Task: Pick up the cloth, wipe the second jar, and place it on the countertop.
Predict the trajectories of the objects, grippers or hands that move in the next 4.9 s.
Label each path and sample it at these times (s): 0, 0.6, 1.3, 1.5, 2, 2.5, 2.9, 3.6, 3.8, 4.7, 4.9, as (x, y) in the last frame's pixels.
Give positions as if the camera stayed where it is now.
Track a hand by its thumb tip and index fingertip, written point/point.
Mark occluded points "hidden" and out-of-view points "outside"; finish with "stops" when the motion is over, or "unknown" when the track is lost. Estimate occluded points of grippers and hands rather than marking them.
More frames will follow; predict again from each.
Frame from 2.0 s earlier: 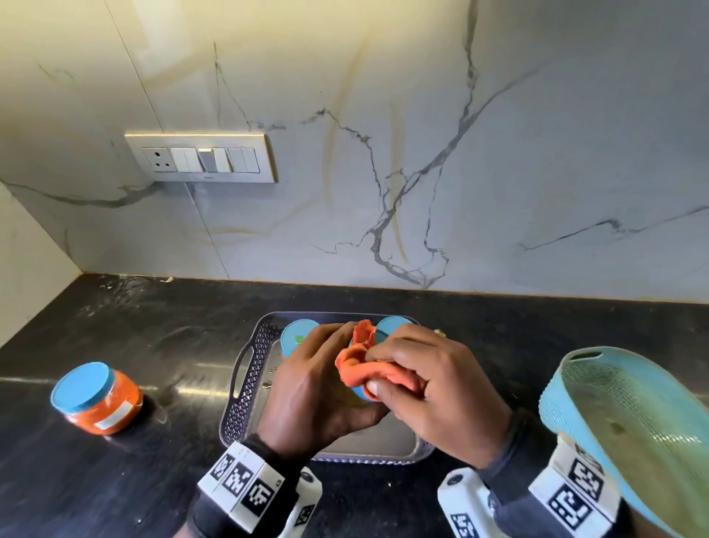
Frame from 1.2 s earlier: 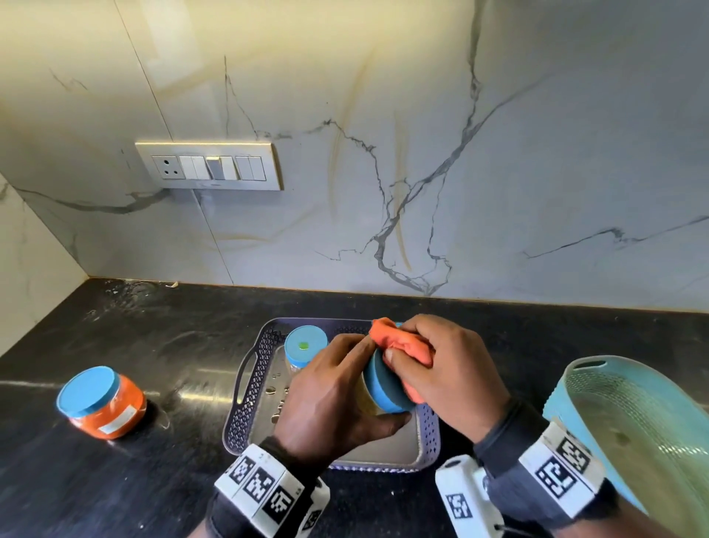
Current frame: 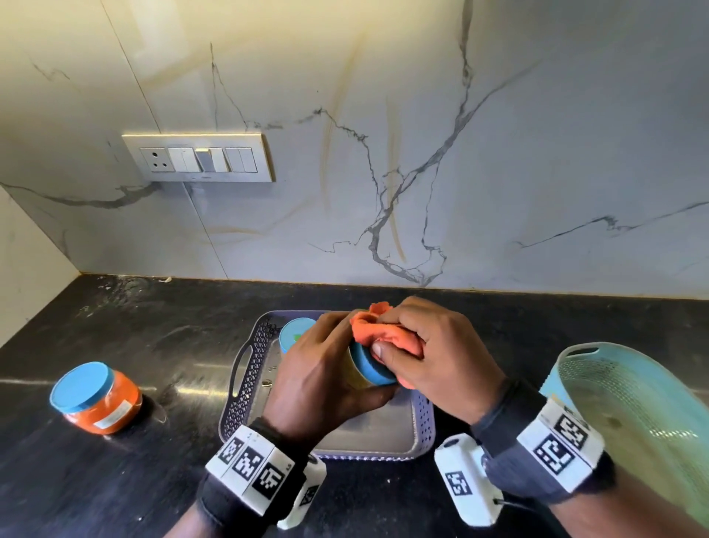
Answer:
orange cloth: (385, 333) (394, 350) (411, 355) (384, 360) (329, 390) (344, 370) (354, 365) (385, 311) (366, 367) (355, 372) (395, 312)
blue-lidded coriander powder jar: (363, 364) (361, 349) (348, 345) (351, 369) (336, 351) (335, 351) (335, 350) (348, 348) (332, 341) (346, 332) (352, 338)
left hand: (396, 389)/(379, 323) (397, 381)/(375, 318) (331, 300)/(355, 298) (342, 317)/(353, 318) (322, 311)/(325, 303) (330, 306)/(330, 303) (332, 312)/(331, 302) (340, 301)/(334, 293) (318, 298)/(324, 290) (339, 297)/(330, 275) (339, 306)/(336, 284)
right hand: (378, 349)/(372, 330) (389, 363)/(380, 347) (401, 356)/(399, 339) (378, 377)/(372, 361) (346, 410)/(329, 386) (362, 371)/(345, 365) (371, 378)/(359, 362) (386, 319)/(377, 301) (381, 376)/(367, 361) (378, 374)/(357, 364) (392, 319)/(385, 300)

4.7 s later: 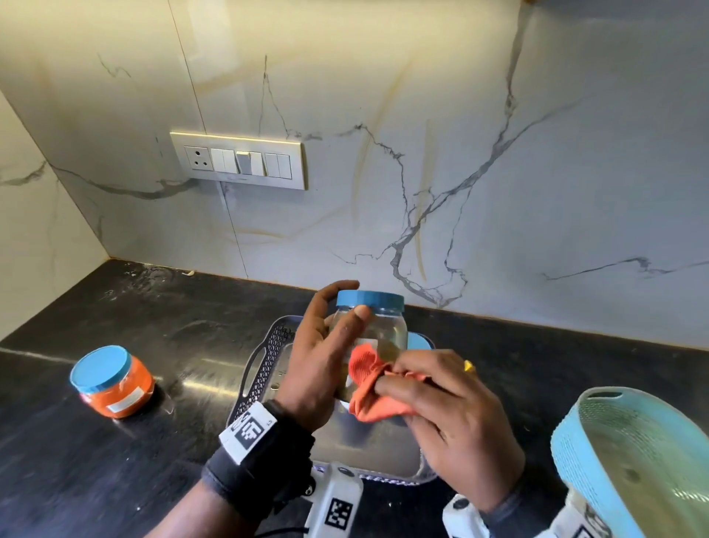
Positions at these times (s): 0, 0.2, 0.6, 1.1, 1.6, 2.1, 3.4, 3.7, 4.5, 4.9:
orange cloth: (377, 388) (421, 332) (423, 324) (400, 347) (386, 353) (383, 354) (366, 354) (382, 338) (369, 350) (371, 350)
blue-lidded coriander powder jar: (369, 346) (374, 352) (374, 344) (372, 338) (367, 331) (360, 322) (357, 318) (358, 318) (365, 330) (360, 320)
left hand: (367, 311)/(358, 287) (365, 319)/(362, 297) (368, 311)/(365, 287) (382, 299)/(373, 280) (368, 301)/(367, 288) (344, 283)/(360, 282) (352, 289)/(352, 272) (347, 282)/(350, 268) (371, 290)/(369, 280) (346, 278)/(358, 272)
right hand: (399, 393)/(379, 381) (417, 339)/(413, 319) (417, 334)/(413, 315) (406, 358)/(398, 339) (403, 369)/(387, 350) (397, 369)/(387, 351) (389, 361)/(371, 346) (401, 350)/(385, 332) (392, 359)/(376, 338) (394, 362)/(378, 343)

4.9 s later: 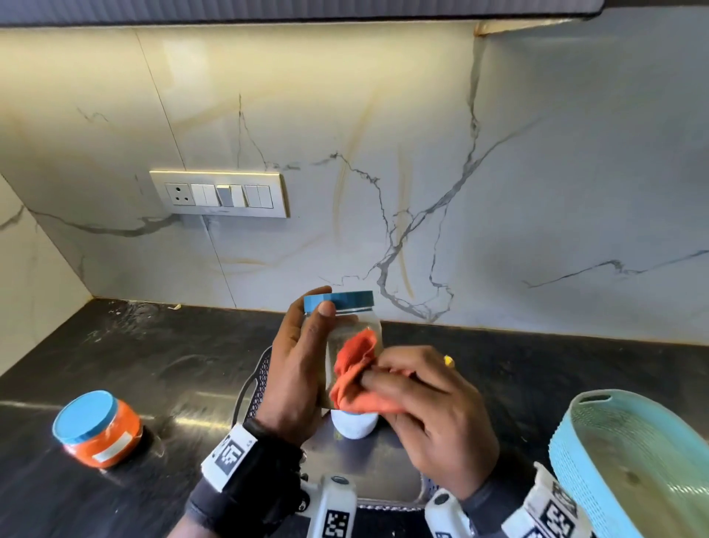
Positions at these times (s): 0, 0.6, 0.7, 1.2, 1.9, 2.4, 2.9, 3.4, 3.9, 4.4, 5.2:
orange cloth: (358, 377) (403, 320) (403, 333) (347, 393) (370, 363) (354, 421) (356, 399) (346, 390) (382, 393) (360, 395) (283, 441)
blue-lidded coriander powder jar: (346, 347) (357, 352) (351, 340) (356, 360) (347, 354) (356, 373) (341, 375) (331, 373) (322, 383) (296, 405) (38, 506)
left hand: (328, 307)/(341, 299) (331, 300)/(343, 295) (322, 294)/(359, 295) (352, 318)/(355, 316) (329, 304)/(361, 309) (366, 348)/(357, 320) (328, 336)/(333, 321) (326, 337)/(322, 316) (327, 343)/(314, 317) (317, 370)/(292, 336) (60, 503)/(15, 468)
right hand: (382, 388)/(364, 370) (400, 333)/(392, 315) (397, 342)/(390, 327) (375, 385)/(350, 377) (397, 373)/(376, 360) (373, 407)/(344, 407) (394, 394)/(363, 388) (373, 385)/(350, 375) (375, 388)/(367, 368) (349, 378)/(337, 370) (279, 429)/(263, 421)

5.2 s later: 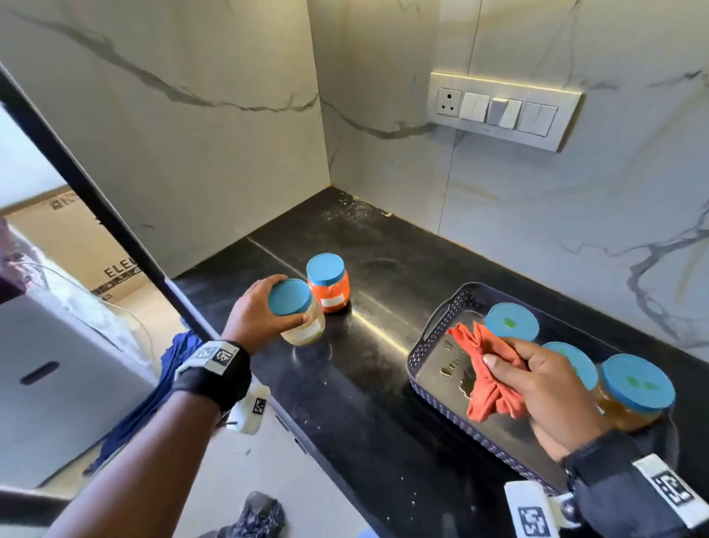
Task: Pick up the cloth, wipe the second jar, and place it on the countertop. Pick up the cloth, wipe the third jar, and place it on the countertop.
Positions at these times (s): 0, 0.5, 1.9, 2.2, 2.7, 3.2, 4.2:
orange cloth: (487, 372) (510, 373) outside outside outside (592, 411) (681, 348)
blue-lidded coriander powder jar: (297, 313) (279, 301) (292, 303) stops
blue-lidded salt jar: (569, 368) (569, 368) (569, 368) (596, 392) (607, 400) (672, 363) (682, 379)
left hand: (305, 319)/(288, 282) (288, 307)/(263, 268) (569, 408)/(583, 324) (570, 398)/(594, 319) (576, 401)/(599, 316) (604, 371)/(611, 247) (633, 428)/(612, 336)
right hand: (484, 359)/(476, 343) (503, 362)/(495, 346) outside/(708, 451) outside outside (600, 398)/(589, 383) (684, 376)/(694, 341)

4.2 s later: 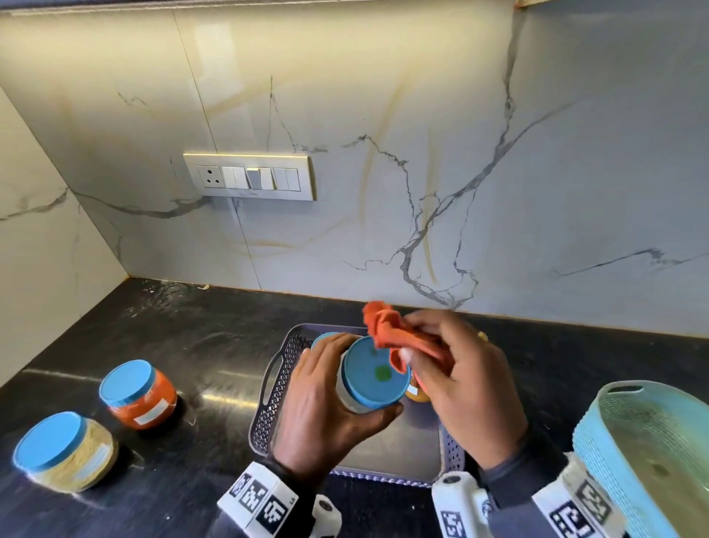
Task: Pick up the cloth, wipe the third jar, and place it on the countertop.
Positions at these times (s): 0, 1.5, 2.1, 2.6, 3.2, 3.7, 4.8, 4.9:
orange cloth: (399, 336) (401, 342) (376, 358) (381, 360) (408, 368) (380, 374) (436, 319) (422, 325)
blue-lidded salt jar: (370, 375) (385, 381) (376, 375) (375, 374) (356, 359) (378, 371) (409, 359) (407, 352)
left hand: (401, 408)/(368, 342) (415, 410)/(386, 341) (411, 398)/(382, 335) (416, 398)/(384, 342) (373, 325)/(356, 325) (388, 324)/(385, 352) (434, 423)/(389, 293) (431, 417)/(383, 292)
right hand: (408, 355)/(402, 328) (394, 351)/(392, 341) (384, 378)/(372, 365) (391, 375)/(379, 364) (406, 373)/(406, 361) (385, 379)/(374, 362) (435, 322)/(427, 305) (431, 334)/(418, 315)

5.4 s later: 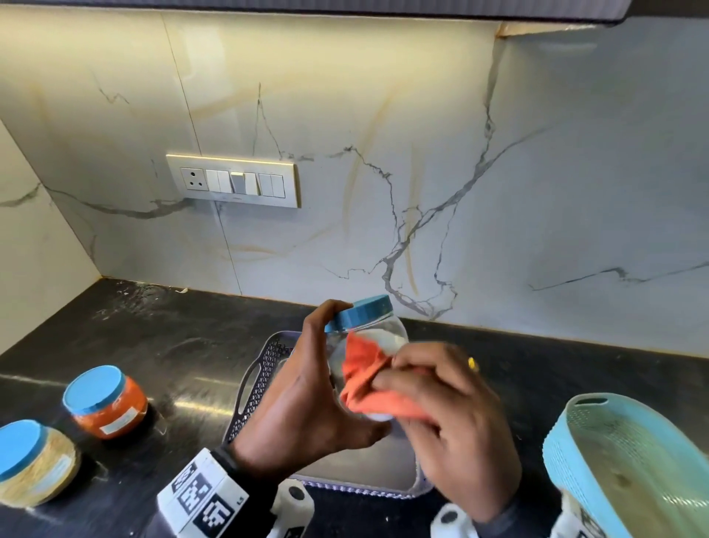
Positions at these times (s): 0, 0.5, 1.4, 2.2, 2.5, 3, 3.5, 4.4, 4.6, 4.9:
orange cloth: (374, 383) (380, 383) (389, 327) (379, 370) (369, 365) (375, 375) (386, 364) (333, 429) (377, 346) (352, 382)
blue-lidded salt jar: (370, 357) (365, 352) (357, 378) (325, 351) (338, 362) (335, 361) (337, 336) (335, 367) (348, 380) (340, 374)
left hand: (387, 427)/(349, 311) (384, 431)/(343, 306) (375, 395)/(344, 316) (338, 357)/(319, 294) (359, 379)/(329, 302) (357, 375)/(325, 306) (344, 346)/(324, 282) (326, 343)/(325, 322) (338, 352)/(345, 331) (331, 349)/(335, 322)
right hand: (397, 390)/(374, 378) (404, 388)/(389, 377) (392, 330)/(385, 318) (378, 371)/(380, 372) (383, 363)/(367, 352) (389, 375)/(376, 368) (393, 363)/(387, 355) (359, 424)/(335, 411) (382, 351)/(370, 336) (374, 382)/(355, 372)

